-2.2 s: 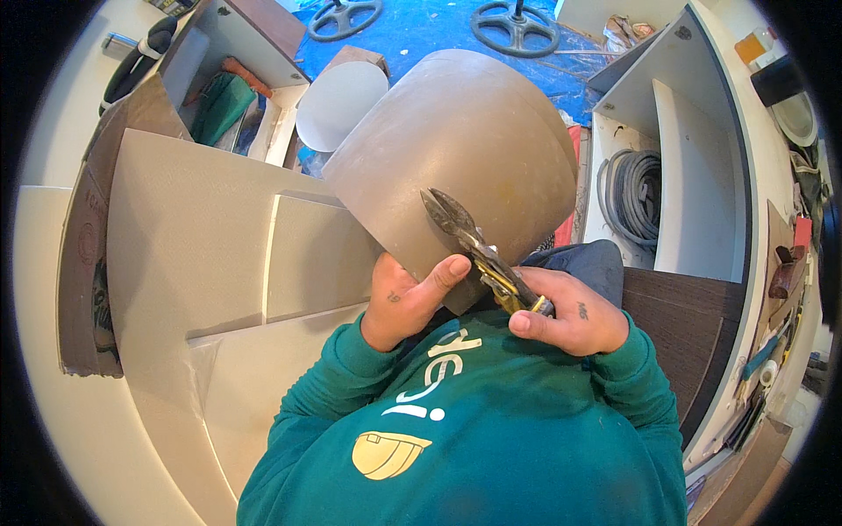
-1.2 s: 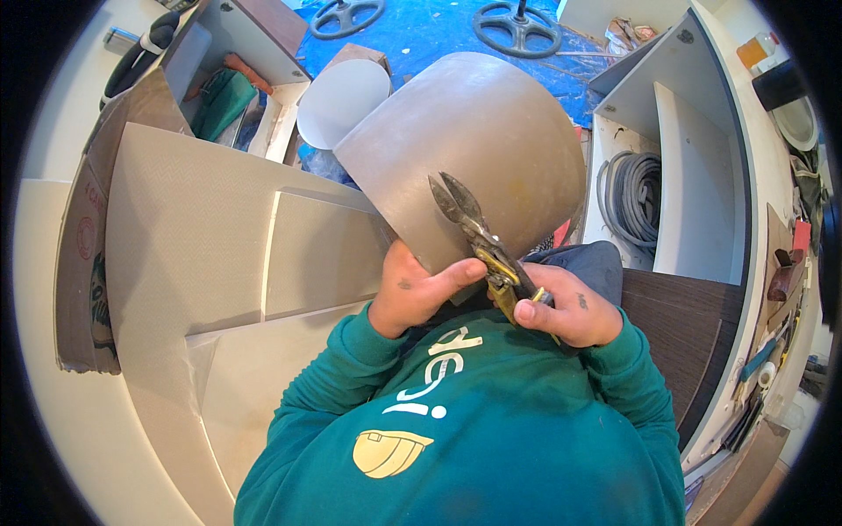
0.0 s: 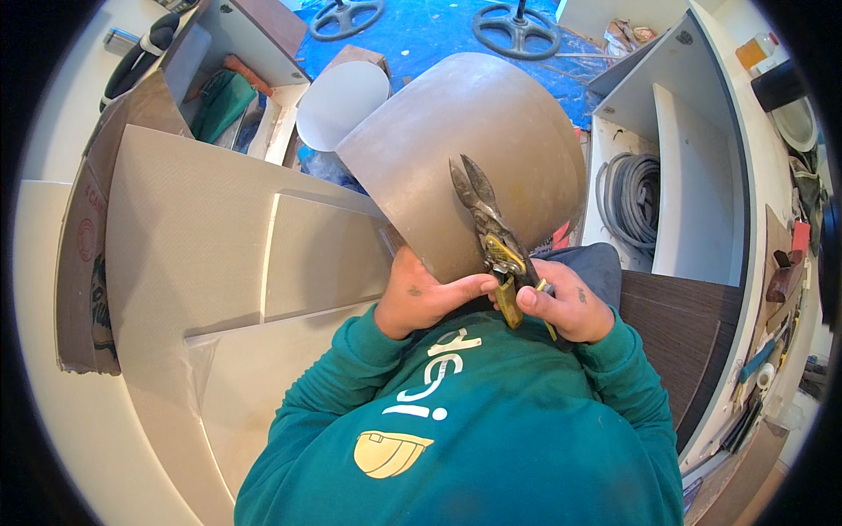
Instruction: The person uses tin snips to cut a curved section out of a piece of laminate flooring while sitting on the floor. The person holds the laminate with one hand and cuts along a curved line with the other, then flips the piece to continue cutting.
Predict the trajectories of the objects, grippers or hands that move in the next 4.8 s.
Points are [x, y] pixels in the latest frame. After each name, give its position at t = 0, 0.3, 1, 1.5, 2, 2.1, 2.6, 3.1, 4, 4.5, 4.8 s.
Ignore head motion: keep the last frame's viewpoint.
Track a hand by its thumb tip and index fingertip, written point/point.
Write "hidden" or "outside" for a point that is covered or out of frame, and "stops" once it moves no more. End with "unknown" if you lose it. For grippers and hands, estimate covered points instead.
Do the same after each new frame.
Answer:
yellow-handled tin snips: [495, 238] [493, 240] [538, 227] [546, 233] [565, 241] [566, 243] [562, 247] [557, 246] [553, 245] [552, 239] [550, 236]
wood-grain laminate sheet: [462, 164] [461, 166] [453, 179] [445, 184] [431, 184] [424, 178] [419, 172] [419, 175] [422, 189] [423, 197] [423, 201]
left hand: [493, 275]/[483, 240] [492, 268]/[481, 238] [431, 247]/[431, 220] [388, 236]/[391, 196] [348, 220]/[351, 180] [348, 229]/[345, 182] [340, 244]/[336, 189] [315, 206]/[329, 180] unknown
right hand: [517, 294]/[502, 293] [515, 294]/[491, 287] [542, 283]/[527, 281] [545, 287]/[544, 287] [566, 291]/[565, 286] [567, 293]/[569, 286] [565, 300]/[574, 281] [565, 299]/[576, 275] [554, 295]/[560, 254] [549, 285]/[560, 239] [545, 281]/[557, 235]

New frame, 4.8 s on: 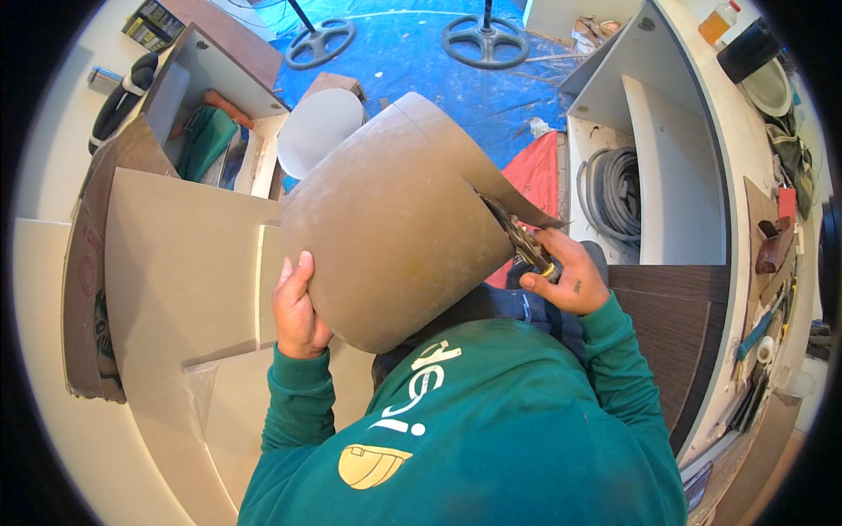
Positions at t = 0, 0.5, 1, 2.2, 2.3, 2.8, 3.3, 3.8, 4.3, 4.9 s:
yellow-handled tin snips: [521, 241] [519, 256] [521, 257] [504, 257] [503, 254] [505, 253] [527, 251] [526, 254] [519, 261] [511, 271]
wood-grain laminate sheet: [395, 221] [400, 230] [400, 234] [374, 221] [375, 220] [381, 229] [378, 224] [381, 229] [388, 234] [388, 237]
left hand: [300, 253]/[315, 230] [297, 263]/[314, 238] [329, 287]/[333, 253] [317, 264]/[314, 240] [320, 264]/[317, 240] [331, 280]/[337, 256] [324, 285]/[316, 256] [338, 303]/[329, 272] [349, 314]/[344, 283] [341, 310]/[337, 281]
right hand: [521, 285]/[529, 239] [522, 303]/[523, 261] [529, 303]/[522, 275] [526, 275]/[511, 291] [522, 275]/[512, 289] [519, 279]/[514, 287] [537, 294]/[541, 294] [537, 298]/[545, 277] [534, 302]/[534, 285] [530, 311]/[528, 306]

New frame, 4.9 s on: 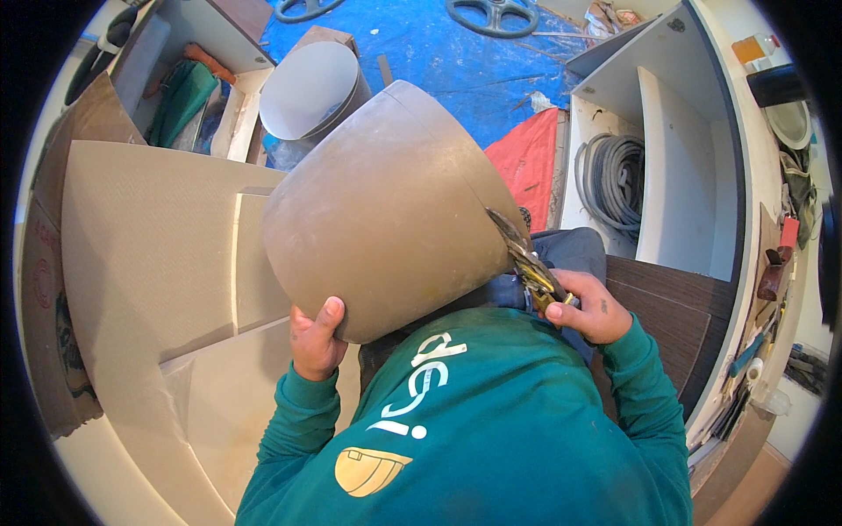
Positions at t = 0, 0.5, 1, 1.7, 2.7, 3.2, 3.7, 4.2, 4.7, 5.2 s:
yellow-handled tin snips: [526, 263] [526, 268] [523, 268] [548, 210] [577, 181] [582, 166] [658, 130] [580, 151] [529, 213] [531, 212]
wood-grain laminate sheet: [389, 214] [387, 214] [387, 215] [364, 185] [410, 196] [435, 208] [361, 84] [374, 117] [401, 213] [410, 218]
left hand: [333, 300]/[327, 263] [331, 300]/[323, 263] [327, 299]/[321, 263] [296, 241]/[286, 204] [285, 125]/[290, 106] [366, 196]/[364, 155] [341, 65]/[327, 71] [313, 158]/[325, 142] [340, 226]/[353, 229] [351, 233]/[374, 231]
right hand: [546, 311]/[539, 302] [546, 311]/[538, 308] [542, 308]/[538, 310] [555, 255]/[541, 243] [580, 232]/[544, 214] [584, 207]/[551, 194] [665, 146]/[630, 134] [584, 200]/[535, 167] [534, 261]/[503, 234] [534, 256]/[507, 231]

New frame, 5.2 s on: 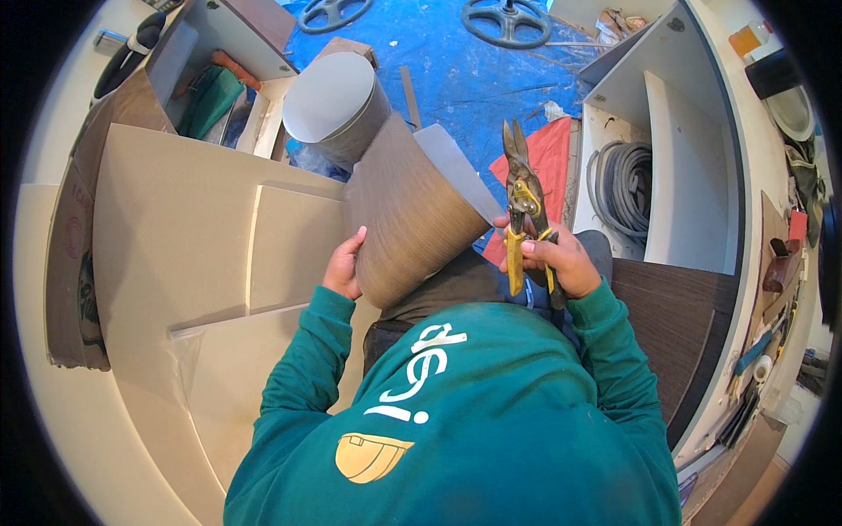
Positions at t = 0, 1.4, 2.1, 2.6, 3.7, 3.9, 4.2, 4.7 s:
yellow-handled tin snips: [525, 204] [513, 210] [540, 214] [582, 212] [566, 222] [568, 224] [557, 233] [543, 240]
wood-grain laminate sheet: [414, 213] [419, 203] [405, 182] [378, 136] [365, 154] [361, 155] [352, 149] [346, 144]
left hand: [362, 228]/[384, 228] [378, 231]/[399, 221] [381, 227]/[390, 210] [326, 195]/[341, 169] [313, 234]/[320, 184] [303, 228]/[316, 179] [292, 224]/[304, 175] [290, 220]/[294, 168]
right hand: [526, 245]/[503, 224] [507, 248]/[506, 241] [531, 255]/[527, 230] [568, 269]/[559, 239] [556, 287]/[551, 236] [557, 291]/[551, 241] [551, 299]/[549, 249] [544, 301]/[545, 267]

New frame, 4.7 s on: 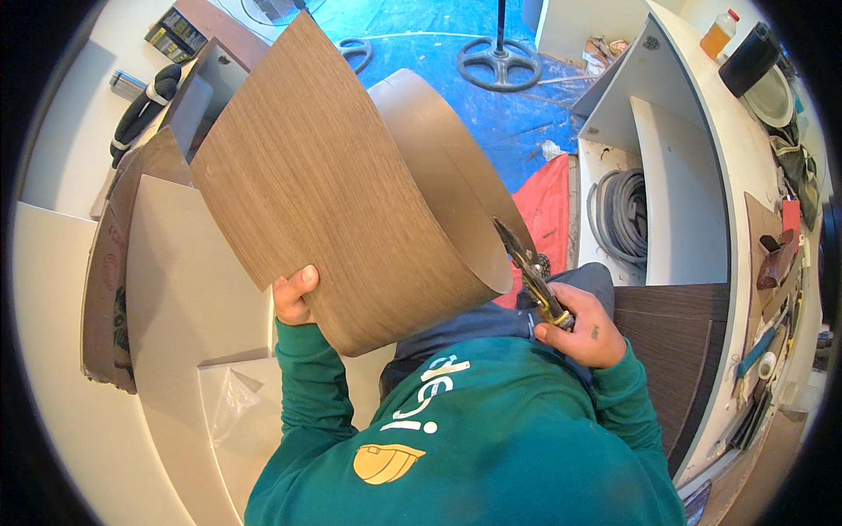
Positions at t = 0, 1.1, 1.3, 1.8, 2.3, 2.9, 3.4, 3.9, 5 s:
yellow-handled tin snips: [533, 277] [526, 281] [523, 282] [524, 283] [518, 281] stops
wood-grain laminate sheet: [355, 204] [366, 211] [368, 212] [371, 226] [370, 224] [369, 231] stops
right hand: [537, 332]/[537, 302] [524, 333]/[527, 308] [522, 336]/[524, 314] [524, 338]/[523, 325] [522, 333]/[519, 318] [517, 333]/[514, 315] stops

